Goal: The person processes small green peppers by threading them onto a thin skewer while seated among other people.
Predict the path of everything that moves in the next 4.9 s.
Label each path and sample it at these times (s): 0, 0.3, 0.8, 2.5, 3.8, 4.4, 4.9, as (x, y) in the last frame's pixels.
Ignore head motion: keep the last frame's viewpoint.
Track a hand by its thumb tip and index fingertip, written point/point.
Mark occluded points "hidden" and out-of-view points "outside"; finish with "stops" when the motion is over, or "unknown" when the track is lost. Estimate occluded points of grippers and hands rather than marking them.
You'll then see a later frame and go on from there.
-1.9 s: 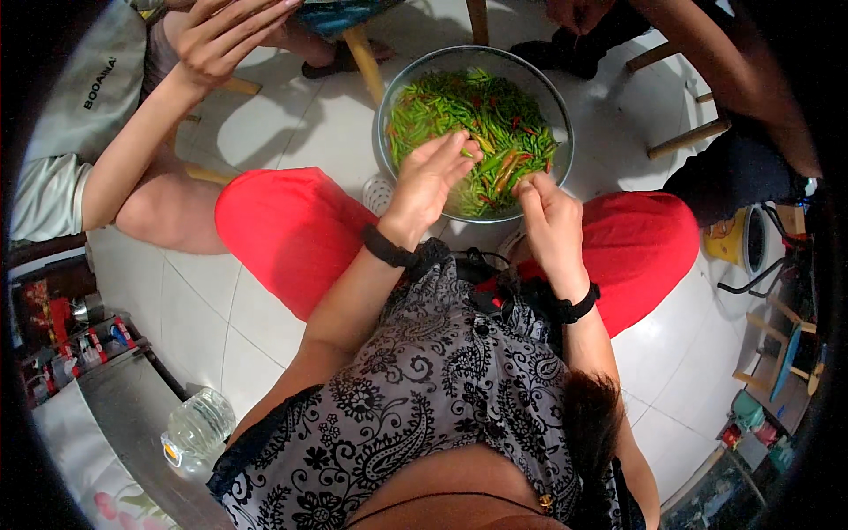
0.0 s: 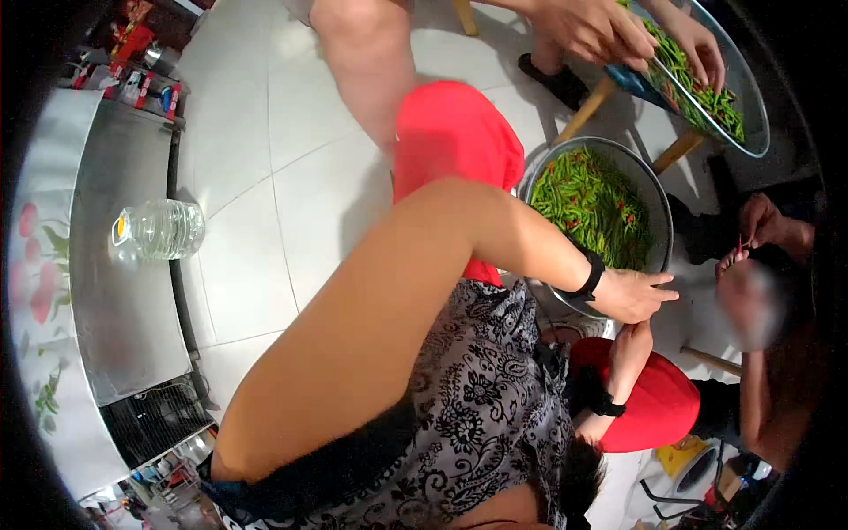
thin wooden skewer: hidden hidden (653, 295) (653, 266) (684, 240) (679, 253) (675, 267)
left hand: (635, 311)/(645, 304) (628, 298)/(626, 293) (599, 254)/(650, 226) (695, 39)/(696, 37) (614, 254)/(613, 246) (618, 279)/(618, 268) (623, 303)/(623, 288)
right hand: (633, 315)/(634, 309) (634, 308)/(635, 316) (650, 320)/(648, 326) (649, 302)/(648, 305) (659, 257)/(648, 250) (636, 269)/(634, 259) (644, 280)/(638, 272)

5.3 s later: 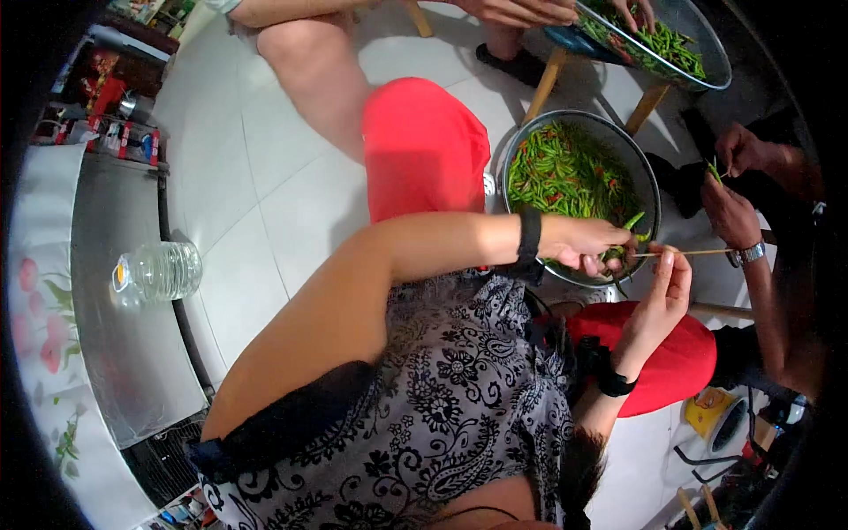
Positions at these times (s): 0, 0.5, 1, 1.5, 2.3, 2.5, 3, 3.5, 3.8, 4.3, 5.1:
thin wooden skewer: (686, 252) (664, 240) (671, 249) (678, 258) (645, 248) (643, 250) (673, 241) (615, 222) (614, 224) (618, 222) (623, 221)
bunch of small green peppers: (623, 238) (603, 276) (606, 269) (608, 262) hidden hidden hidden (592, 195) (606, 188) (605, 188) (624, 188)
left hand: (637, 243)/(630, 265) (622, 258)/(617, 274) (626, 256)/(633, 270) (617, 245)/(627, 252) (623, 272)/(615, 273) (603, 276)/(602, 272) (616, 234)/(611, 240) (606, 192)/(598, 191) (608, 199)/(601, 196) (604, 197)/(601, 193) (616, 203)/(618, 191)
right hand: (669, 256)/(664, 248) (648, 244)/(640, 243) (646, 242)/(647, 241) (652, 258)/(647, 255) (640, 251)/(630, 253) (637, 252)/(627, 251) (648, 250)/(646, 242) (618, 252)/(615, 252) (618, 253)/(614, 254) (621, 255)/(617, 254) (627, 250)/(613, 249)

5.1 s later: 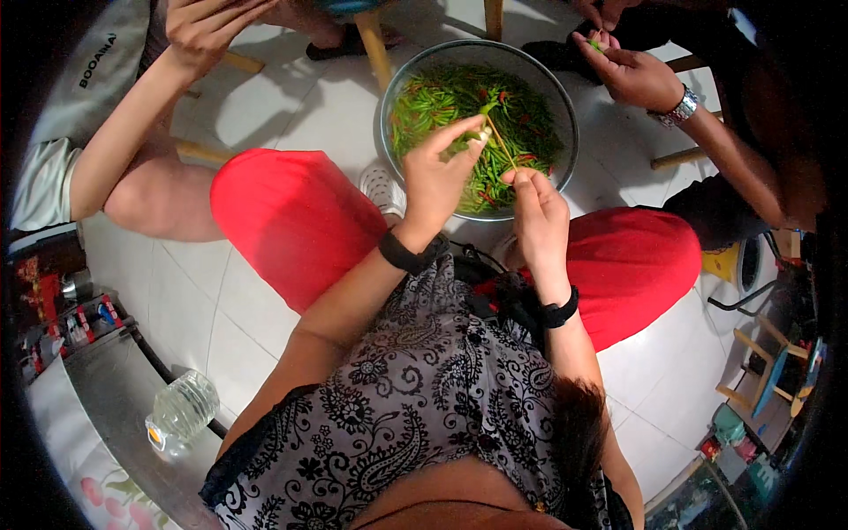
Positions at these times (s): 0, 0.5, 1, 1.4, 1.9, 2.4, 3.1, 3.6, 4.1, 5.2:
thin wooden skewer: (504, 148) (494, 151) (493, 158) (493, 166) (491, 166) (500, 145) (375, 231) (411, 222) (389, 221) (525, 157)
bunch of small green peppers: (482, 117) (462, 125) (458, 127) (454, 135) (453, 136) (494, 152) (372, 222) (409, 222) (388, 219) (504, 171)
left hand: (481, 138)/(478, 123) (471, 128)/(477, 136) (466, 133)/(472, 129) (470, 135)/(467, 128) (470, 134)/(466, 127) (499, 167)/(490, 145) (550, 254)/(549, 246) (593, 288)/(592, 280) (617, 305)/(616, 297) (496, 163)/(506, 172)
right hand: (524, 177)/(510, 182) (511, 184)/(511, 178) (518, 180)/(509, 185) (512, 185)/(506, 191) (510, 186)/(505, 193) (523, 176)/(516, 181) (372, 274)/(366, 272) (404, 266)/(397, 259) (385, 265)/(380, 255) (509, 188)/(498, 190)

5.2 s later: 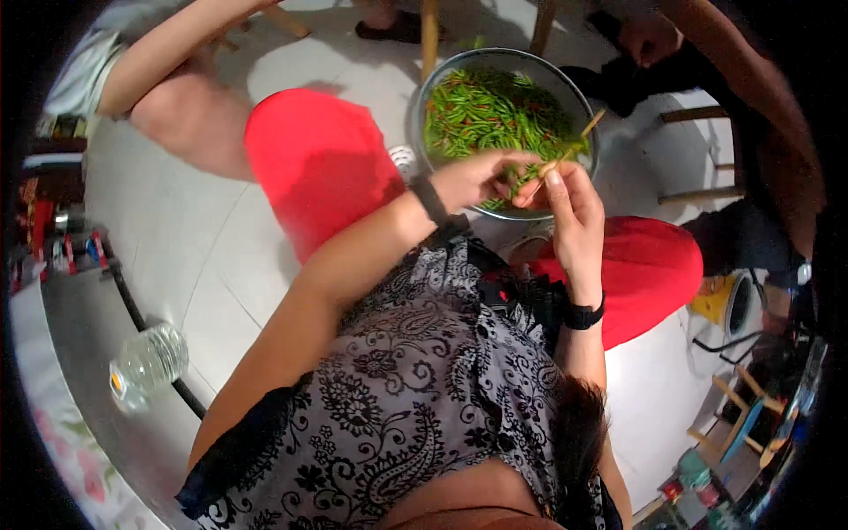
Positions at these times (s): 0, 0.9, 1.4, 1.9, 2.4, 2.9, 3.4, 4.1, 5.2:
thin wooden skewer: (570, 148) (531, 154) (534, 152) (537, 155) (543, 154) (542, 156) (563, 146) (539, 136) (576, 140)
bunch of small green peppers: (541, 164) (507, 136) (511, 134) (513, 127) (520, 126) (522, 131) (550, 144) (530, 139) (570, 141)
left hand: (530, 160)/(537, 170) (505, 121)/(516, 115) (504, 120)/(514, 117) (512, 121)/(513, 122) (519, 123)/(515, 122) (516, 128)/(508, 118) (528, 133)/(528, 134) (509, 121)/(535, 133) (517, 121)/(517, 127)
right hand: (551, 173)/(539, 174) (552, 176)/(544, 182) (555, 178)/(546, 183) (554, 178)/(546, 185) (559, 179)/(551, 186) (558, 182)/(550, 190) (576, 179)/(565, 183) (553, 170)/(536, 175) (581, 178)/(566, 184)

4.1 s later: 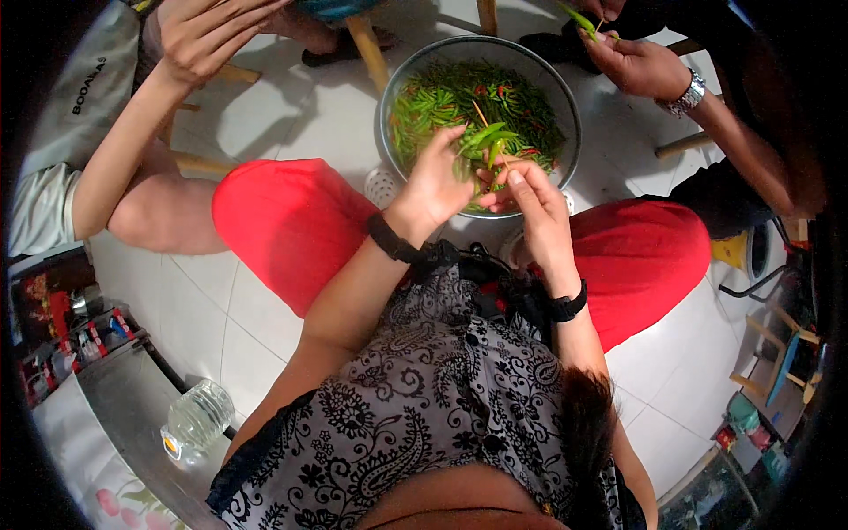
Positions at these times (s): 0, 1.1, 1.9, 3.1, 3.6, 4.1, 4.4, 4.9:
thin wooden skewer: (493, 138) (535, 130) (500, 153) (496, 153) (493, 156) (495, 152) (511, 129) (472, 144)
bunch of small green peppers: (486, 142) (528, 132) (490, 149) (492, 147) (487, 150) (487, 146) (505, 124) (469, 144)
left hand: (461, 127)/(493, 131) (468, 127)/(470, 132) (458, 121)/(457, 123) (465, 126)/(462, 120) (459, 129)/(460, 131) (465, 143)/(464, 144) (445, 114)/(460, 118) (454, 126)/(483, 126)
right hand: (516, 171)/(500, 180) (549, 171)/(535, 180) (524, 181)/(519, 189) (517, 178)/(503, 188) (514, 183)/(503, 196) (515, 177)/(514, 176) (530, 160)/(519, 162) (497, 172)/(482, 182)

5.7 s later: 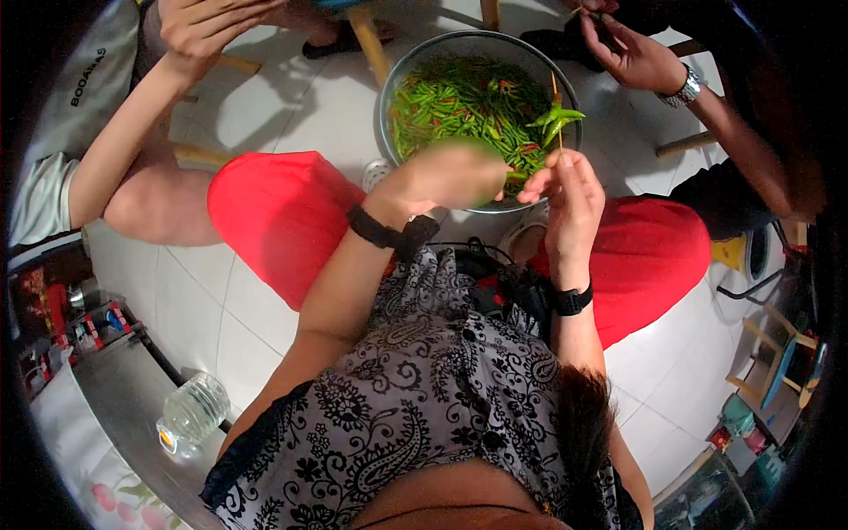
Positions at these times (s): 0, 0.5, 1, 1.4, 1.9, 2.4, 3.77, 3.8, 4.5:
thin wooden skewer: (558, 117) (494, 146) (497, 144) (503, 148) (516, 135) (501, 134) (514, 132) (515, 133) (506, 146)
bunch of small green peppers: (555, 121) (488, 137) (490, 134) (496, 138) (511, 127) (498, 128) hidden hidden hidden
handful of green peppers: hidden hidden hidden hidden hidden hidden (486, 147) (486, 145) (466, 119)
left hand: (498, 163)/(509, 174) (461, 114)/(467, 121) (468, 116)/(465, 113) (470, 125)/(461, 113) (447, 107)/(467, 108) (504, 147)/(496, 157) (490, 132)/(502, 136) (484, 130)/(501, 131) (484, 120)/(488, 119)
right hand: (569, 155)/(547, 160) (518, 169)/(511, 178) (523, 170)/(514, 179) (528, 171)/(518, 182) (540, 164)/(530, 172) (519, 160)/(522, 163) (533, 165)/(535, 171) (533, 164)/(534, 169) (528, 172)/(525, 181)

